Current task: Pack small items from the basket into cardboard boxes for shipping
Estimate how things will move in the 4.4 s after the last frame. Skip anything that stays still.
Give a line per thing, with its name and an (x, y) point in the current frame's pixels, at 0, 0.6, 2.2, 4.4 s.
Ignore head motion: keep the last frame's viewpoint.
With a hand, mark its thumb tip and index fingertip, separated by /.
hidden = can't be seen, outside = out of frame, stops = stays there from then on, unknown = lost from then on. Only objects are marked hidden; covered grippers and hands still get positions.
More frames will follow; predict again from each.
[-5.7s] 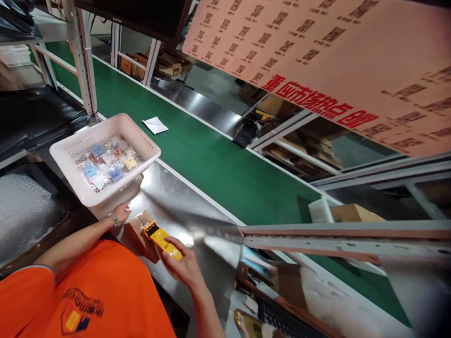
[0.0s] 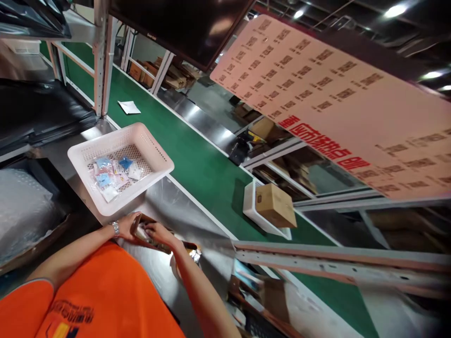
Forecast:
bunch of yellow and purple packets: (146, 232) (144, 232) (154, 237) hidden
bunch of blue item packets: (111, 173) (111, 173) (115, 184) (152, 230)
left hand: (136, 242)/(143, 215) (141, 245)/(147, 216) (132, 247)/(141, 217) (147, 237)/(148, 238)
right hand: (145, 230)/(141, 233) (146, 233)/(140, 234) (120, 190)/(110, 187) (153, 240)/(148, 228)

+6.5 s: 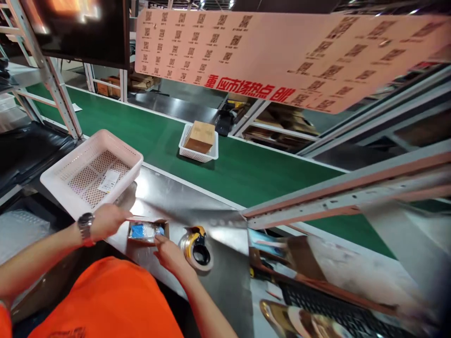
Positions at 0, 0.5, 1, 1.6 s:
right hand: (156, 252)/(153, 245) (157, 257)/(150, 240) (172, 237)/(170, 231) (154, 233)/(157, 224)

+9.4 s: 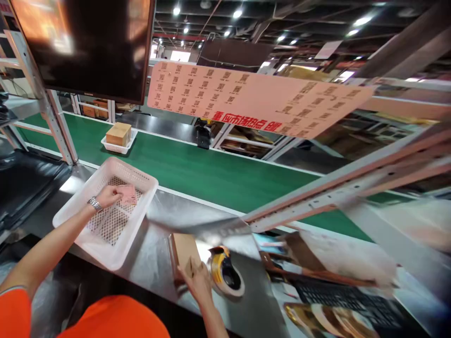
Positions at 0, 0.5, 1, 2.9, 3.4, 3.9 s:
white shipping label: (126, 194) (170, 285) (199, 311) outside (226, 327) (207, 275)
left hand: (123, 197)/(123, 199) (179, 288)/(177, 285) outside outside unknown
right hand: (178, 262)/(189, 259) (198, 300)/(199, 301) outside unknown

